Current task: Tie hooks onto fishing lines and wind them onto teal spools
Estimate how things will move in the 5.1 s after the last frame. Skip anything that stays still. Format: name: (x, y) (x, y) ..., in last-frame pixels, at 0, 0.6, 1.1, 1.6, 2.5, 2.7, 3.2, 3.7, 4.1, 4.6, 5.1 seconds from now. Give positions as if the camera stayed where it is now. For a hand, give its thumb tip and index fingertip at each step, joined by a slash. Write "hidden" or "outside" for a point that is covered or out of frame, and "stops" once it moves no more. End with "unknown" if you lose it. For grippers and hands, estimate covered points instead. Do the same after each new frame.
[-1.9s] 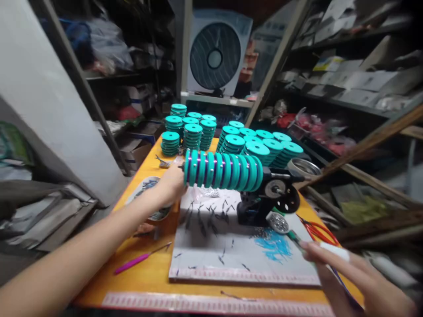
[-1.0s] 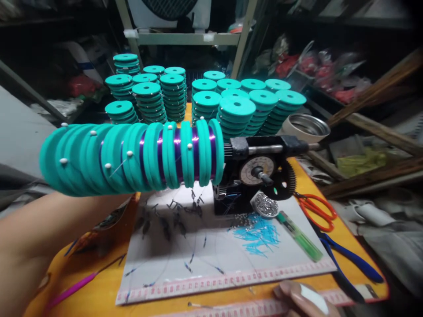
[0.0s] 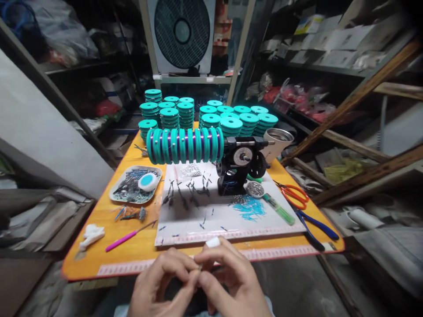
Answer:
fishing line rig with dark sinker: (199, 268) (210, 274) hidden hidden (141, 259) (148, 278) (152, 303) outside (142, 271) outside outside
left hand: (191, 278)/(185, 285) (197, 285)/(187, 297) (157, 273)/(157, 268) (156, 201)/(155, 184) (143, 254)/(159, 264) (149, 269)/(167, 282) (152, 290)/outside (149, 302)/outside (141, 249)/(163, 246) (150, 261)/(163, 284) (154, 275)/(171, 298)
right hand: (198, 273)/(194, 265) (215, 265)/(208, 272) (252, 210)/(251, 204) (243, 235)/(241, 219) (140, 220)/(137, 236) (148, 224)/(147, 239) (150, 224)/(154, 239) (152, 223)/(152, 239) (135, 234)/(136, 242) (149, 211)/(162, 231) (146, 215)/(164, 231)

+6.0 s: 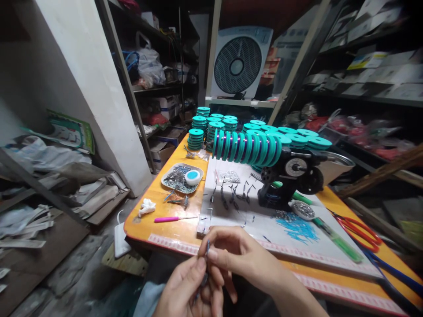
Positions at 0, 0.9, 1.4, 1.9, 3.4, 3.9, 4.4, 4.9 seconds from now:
fishing line rig with dark sinker: (206, 269) (204, 275) (206, 275) (212, 279) (211, 249) (205, 246) (203, 244) (205, 240)
right hand: (210, 254)/(202, 255) (205, 256)/(203, 261) (207, 252)/(204, 262) (214, 266)/(211, 273) (221, 175)/(220, 188) (209, 226)/(207, 231) (207, 219)/(206, 228) (212, 226)/(210, 228)

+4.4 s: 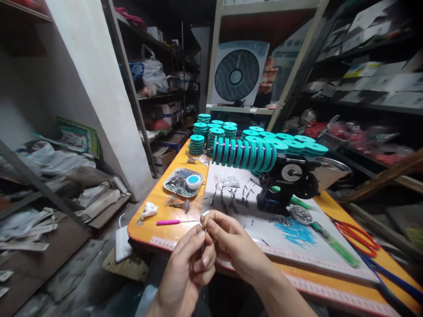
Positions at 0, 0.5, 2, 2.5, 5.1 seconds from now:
fishing line rig with dark sinker: (203, 244) (205, 240) (205, 227) (206, 227) (210, 241)
left hand: (208, 232)/(206, 243) (210, 226)/(217, 223) (207, 210)/(217, 212) (212, 218)/(213, 220) unknown
right hand: (207, 221)/(206, 230) (212, 227)/(210, 229) (219, 173)/(208, 183) (211, 214)/(211, 218) unknown

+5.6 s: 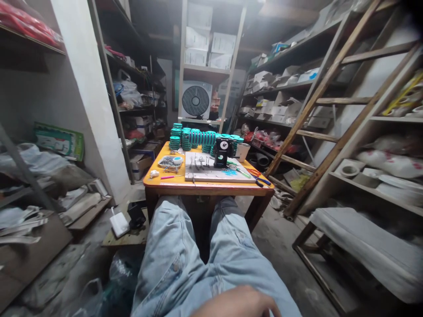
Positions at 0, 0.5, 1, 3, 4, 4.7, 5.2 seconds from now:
left hand: outside (264, 258)/(266, 252) (232, 211)/(230, 212) (212, 174)/(211, 174) (215, 187)/(220, 188) (215, 199)/(217, 196) (130, 193)/(130, 195)

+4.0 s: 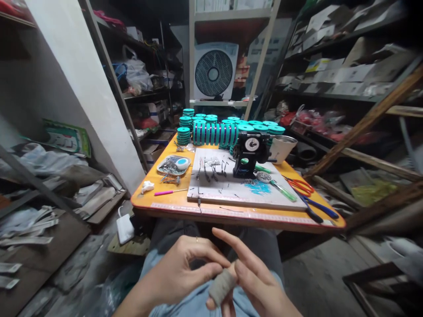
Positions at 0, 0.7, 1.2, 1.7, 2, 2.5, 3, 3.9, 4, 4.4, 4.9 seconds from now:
fishing line rig with dark sinker: (199, 203) (199, 203) (199, 203) (199, 203) (199, 203) (199, 203) (187, 186) (184, 188) stops
fishing line rig with dark sinker: hidden hidden hidden hidden hidden hidden (205, 169) (205, 201) (205, 209) (202, 224) (201, 222)
left hand: (222, 266)/(234, 269) (220, 295)/(225, 291) (105, 223)/(109, 222) (63, 247)/(68, 251) (75, 229)/(79, 230) (191, 173)/(186, 166) (189, 179)/(184, 175) (202, 196)/(211, 207) (200, 203)/(210, 215) (201, 214)/(207, 235) (200, 214)/(208, 233)
right hand: (233, 258)/(213, 232) (240, 301)/(213, 261) (110, 313)/outside outside outside (207, 163)/(202, 158) (201, 155)/(200, 168) (206, 163)/(207, 172) (204, 163)/(206, 173) (205, 164)/(206, 174) (204, 163)/(202, 173)

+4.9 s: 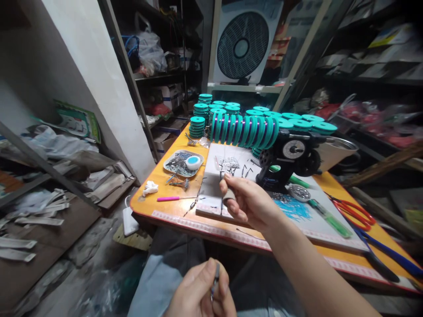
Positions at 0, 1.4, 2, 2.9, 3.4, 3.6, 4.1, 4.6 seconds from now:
fishing line rig with dark sinker: (216, 277) (220, 255) (215, 256) (214, 263) (217, 264) (220, 242) (215, 214) (214, 221)
left hand: (215, 256)/(225, 291) (218, 224)/(237, 245) (213, 237)/(237, 253) (211, 250)/(236, 273) (216, 252)/(242, 278) (215, 233)/(226, 242) (221, 180)/(230, 188) (217, 188)/(229, 200)
right hand: (226, 175)/(221, 190) (233, 169)/(227, 182) (234, 177)/(213, 185) (220, 238)/(209, 247) (220, 248)/(217, 249) (218, 249)/(220, 248) (234, 154)/(223, 163) (223, 150)/(231, 165)

